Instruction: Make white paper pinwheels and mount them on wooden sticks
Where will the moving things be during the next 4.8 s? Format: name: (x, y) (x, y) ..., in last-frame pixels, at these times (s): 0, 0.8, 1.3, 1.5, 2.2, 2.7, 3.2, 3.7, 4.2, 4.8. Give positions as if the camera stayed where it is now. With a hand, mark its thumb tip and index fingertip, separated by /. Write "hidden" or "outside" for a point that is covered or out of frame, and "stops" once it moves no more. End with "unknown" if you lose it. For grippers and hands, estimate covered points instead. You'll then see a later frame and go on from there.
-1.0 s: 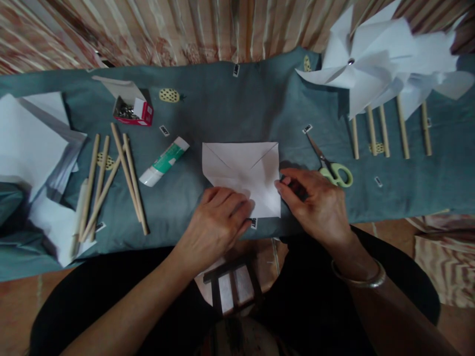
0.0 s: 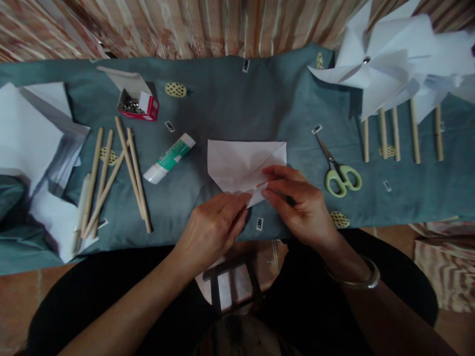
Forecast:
left hand: (246, 213)/(254, 199) (249, 215)/(260, 204) (248, 215)/(259, 203) (248, 214)/(258, 202) (247, 213)/(257, 202) (247, 217)/(252, 205) (247, 216)/(252, 207) (247, 216)/(252, 207) (247, 218)/(251, 208) (234, 192)/(245, 184)
right hand: (266, 193)/(259, 195) (262, 194)/(252, 191) (261, 194)/(248, 191) (260, 193)/(247, 189) (256, 194)/(243, 186) (256, 194)/(241, 185) (258, 193)/(241, 185) (263, 182)/(246, 174) (286, 158)/(277, 148) (291, 194)/(289, 184)

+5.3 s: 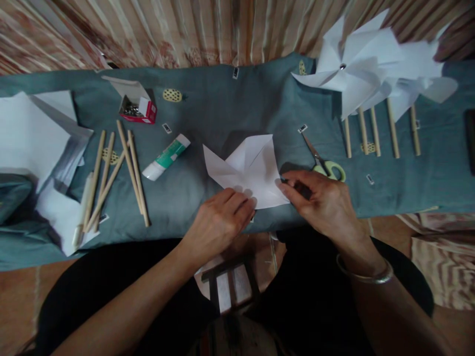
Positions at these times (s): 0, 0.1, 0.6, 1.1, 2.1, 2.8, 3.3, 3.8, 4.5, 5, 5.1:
left hand: (252, 212)/(254, 204) (248, 211)/(252, 204) (247, 212)/(249, 205) (249, 214)/(249, 211) (250, 213)/(257, 203) (250, 212)/(257, 203) (251, 213)/(257, 203) (252, 211)/(257, 201) (229, 193)/(239, 189) (257, 215)/(257, 204) (257, 214)/(258, 205)
right hand: (284, 185)/(281, 178) (295, 182)/(279, 176) (283, 197)/(268, 188) (262, 190)/(260, 189) (258, 187)/(258, 187) (257, 188)/(245, 181) (260, 193)/(243, 185) (259, 189)/(246, 185) (279, 166)/(277, 152) (277, 179)/(277, 169) (278, 179)/(278, 169)

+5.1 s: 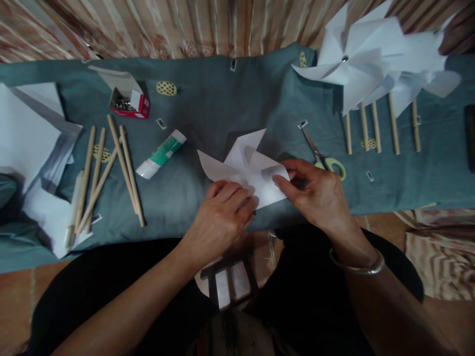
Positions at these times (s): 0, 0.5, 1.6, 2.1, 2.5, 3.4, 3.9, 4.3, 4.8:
left hand: (255, 212)/(257, 203) (245, 213)/(245, 208) (235, 207)/(238, 205) (207, 190)/(207, 186) (254, 217)/(255, 199) (245, 205)/(247, 204) (243, 208)/(244, 209) stops
right hand: (277, 177)/(277, 167) (293, 178)/(273, 177) (275, 188)/(269, 184) (281, 186)/(271, 183) (281, 189)/(267, 188) (282, 192)/(276, 187) (270, 191)/(262, 189) (268, 187)/(261, 188) (250, 180)/(244, 183)

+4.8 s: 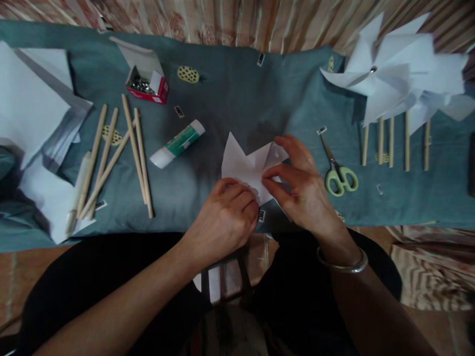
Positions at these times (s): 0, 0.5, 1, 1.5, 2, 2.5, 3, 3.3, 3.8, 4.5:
left hand: (259, 211)/(257, 210) (257, 209)/(255, 209) (256, 210)/(256, 209) (255, 209)/(256, 210) (258, 211)/(256, 211) (212, 178)/(236, 176) (246, 172)/(246, 174) (252, 169)/(252, 174) stops
right hand: (268, 180)/(262, 183) (266, 178)/(259, 181) (265, 179)/(261, 179) (266, 179)/(261, 181) (269, 187)/(250, 184) (273, 190)/(249, 180) (270, 189)/(254, 180) (273, 192)/(255, 180) stops

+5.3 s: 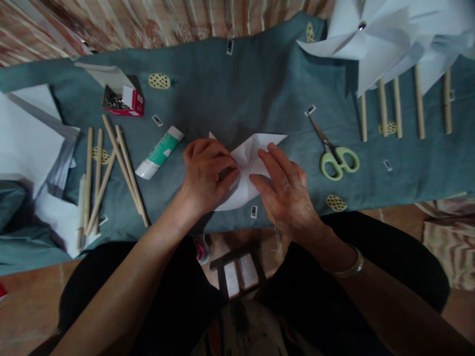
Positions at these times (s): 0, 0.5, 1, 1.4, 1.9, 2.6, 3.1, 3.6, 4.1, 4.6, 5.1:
white paper pinwheel without a stick: (245, 169) (244, 170) (245, 169) (244, 171) (241, 168) (242, 171) (241, 175) (238, 173) (233, 175) (234, 177) (237, 181)
left hand: (239, 170)/(238, 175) (239, 169)/(237, 174) (240, 168)/(236, 157) (215, 160)/(212, 145) (213, 174)/(214, 158) (224, 177)/(221, 166) (225, 174)/(237, 167) (238, 194)/(236, 168) (239, 181)/(235, 171) stops
right hand: (262, 187)/(243, 177) (260, 186)/(237, 171) (258, 186)/(236, 171) (252, 199)/(234, 175) (252, 196)/(238, 178) (255, 183)/(241, 180) (253, 183)/(239, 181) (230, 224)/(232, 174) (231, 232)/(226, 181) (241, 228)/(229, 182) (255, 223)/(232, 189)

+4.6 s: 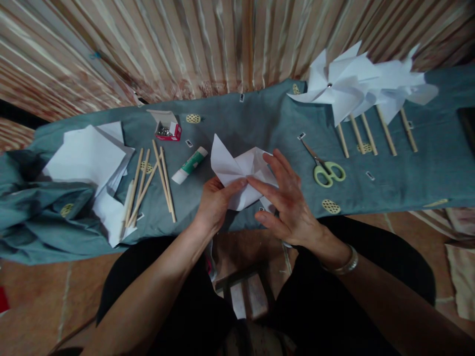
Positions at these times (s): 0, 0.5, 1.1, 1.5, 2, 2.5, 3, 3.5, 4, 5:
white paper pinwheel without a stick: (247, 177) (249, 179) (250, 172) (260, 173) (258, 174) (258, 175) (259, 179) (258, 179) (258, 179) (230, 169)
left hand: (250, 180)/(245, 175) (250, 182)/(246, 175) (248, 175)/(243, 168) (259, 176)/(253, 169) (259, 177)/(254, 170) (262, 179)/(256, 174) (261, 180)/(257, 178) (261, 184)/(258, 180) (259, 182)/(255, 178) (228, 173)/(231, 171)
right hand: (253, 213)/(245, 178) (263, 207)/(248, 179) (284, 171)/(278, 167) (264, 180)/(263, 176) (260, 179)/(266, 178) (260, 177)/(266, 180) (259, 181)/(267, 185) (256, 180)/(264, 179) (257, 183)/(261, 180) (251, 163)/(248, 169)

